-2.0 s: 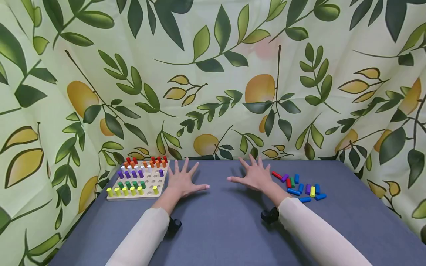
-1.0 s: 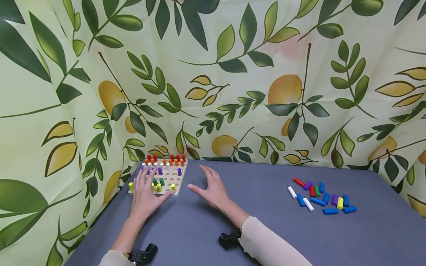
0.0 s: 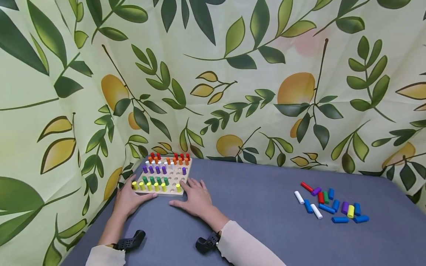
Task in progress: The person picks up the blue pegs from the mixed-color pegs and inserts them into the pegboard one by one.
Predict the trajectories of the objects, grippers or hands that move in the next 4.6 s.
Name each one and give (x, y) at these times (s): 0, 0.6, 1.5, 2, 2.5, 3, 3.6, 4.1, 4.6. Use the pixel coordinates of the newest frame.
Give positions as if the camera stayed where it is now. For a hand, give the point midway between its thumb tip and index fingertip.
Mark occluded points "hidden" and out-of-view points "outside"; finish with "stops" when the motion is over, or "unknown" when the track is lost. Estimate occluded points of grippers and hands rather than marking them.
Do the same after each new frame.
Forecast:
wooden pegboard with colored pegs: (162, 176) (179, 180) (219, 189) (248, 188) (254, 186) stops
left hand: (144, 186) (158, 192) (199, 202) (231, 201) (237, 196) stops
right hand: (175, 192) (193, 199) (238, 209) (268, 205) (274, 202) (282, 203) (336, 221) stops

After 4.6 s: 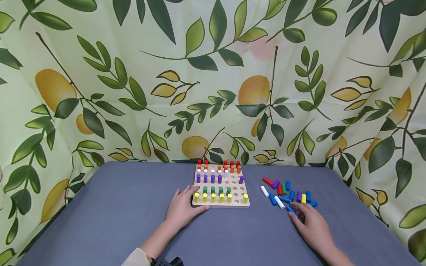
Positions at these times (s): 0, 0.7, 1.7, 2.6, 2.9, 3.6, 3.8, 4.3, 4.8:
blue peg: (291, 211) (294, 205) (267, 192) (250, 181) (250, 180) (248, 182) stops
right hand: (292, 211) (295, 206) (268, 191) (251, 181) (250, 182) (249, 184) stops

